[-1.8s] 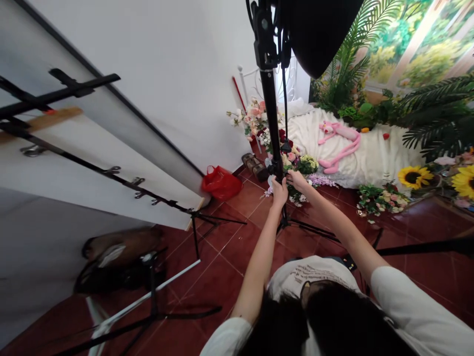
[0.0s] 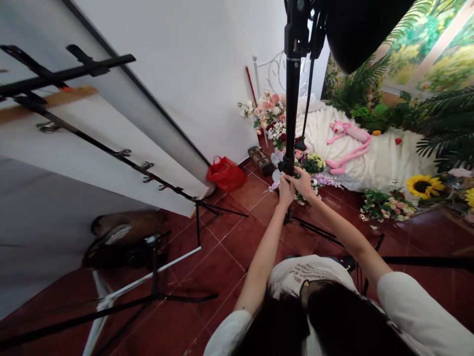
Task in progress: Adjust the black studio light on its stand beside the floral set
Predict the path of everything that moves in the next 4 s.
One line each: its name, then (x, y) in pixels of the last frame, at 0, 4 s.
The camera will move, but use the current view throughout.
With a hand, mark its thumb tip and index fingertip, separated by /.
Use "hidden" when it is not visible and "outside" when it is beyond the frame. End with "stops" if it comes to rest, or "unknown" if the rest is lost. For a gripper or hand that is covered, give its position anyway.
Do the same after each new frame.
right hand: (284, 174)/(287, 168) (319, 210)/(317, 209)

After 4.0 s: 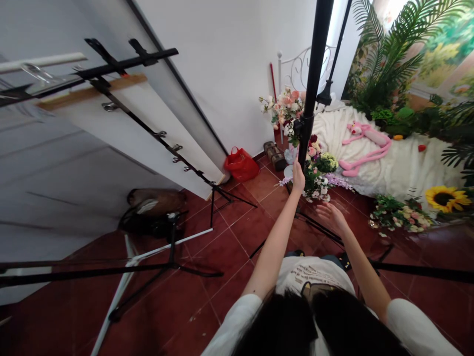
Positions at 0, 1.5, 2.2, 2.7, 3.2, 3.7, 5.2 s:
black light stand with dome reflector lamp: (309, 114) (310, 172) stops
left hand: (297, 162)/(302, 158) outside outside outside outside outside unknown
right hand: (326, 204)/(324, 203) outside outside outside outside outside outside

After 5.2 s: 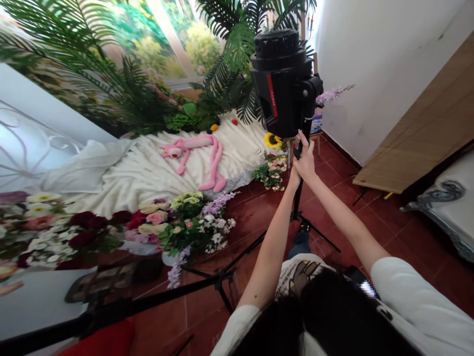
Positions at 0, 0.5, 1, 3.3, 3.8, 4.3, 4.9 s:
right hand: (295, 152)/(299, 132) (302, 168)/(307, 148) (310, 185)/(307, 180) (315, 177)/(308, 173) (316, 174)/(308, 173) (302, 195)/(296, 194) (202, 254)/(206, 256)

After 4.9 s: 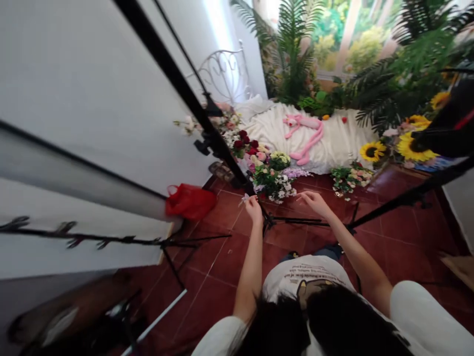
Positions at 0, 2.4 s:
black light stand with dome reflector lamp: (211, 133) (220, 118)
left hand: (252, 195)/(256, 197) (236, 172)/(244, 174)
right hand: (299, 193)/(296, 197) (238, 174)/(242, 171)

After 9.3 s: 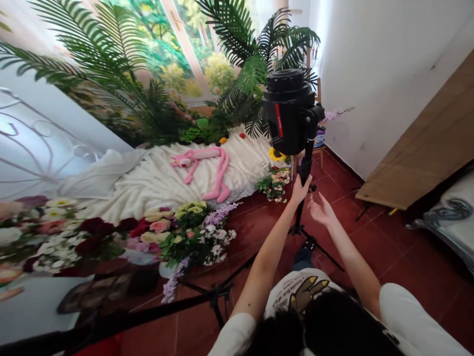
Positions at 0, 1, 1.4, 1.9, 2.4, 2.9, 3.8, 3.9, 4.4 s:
black studio light with red stripe on stand: (291, 114) (289, 114) (289, 113) (283, 110) (280, 92) (289, 72) stops
left hand: (312, 178)/(307, 175) (311, 178)/(308, 175) (309, 179)/(308, 175) (307, 175)/(307, 175) (308, 169)/(308, 170) (307, 157)/(310, 157) stops
right hand: (317, 193)/(313, 197) (314, 198)/(310, 197) (307, 182)/(315, 174) (307, 191)/(314, 181) (316, 189)/(317, 187) (315, 188)/(315, 187) (314, 183)/(313, 194) stops

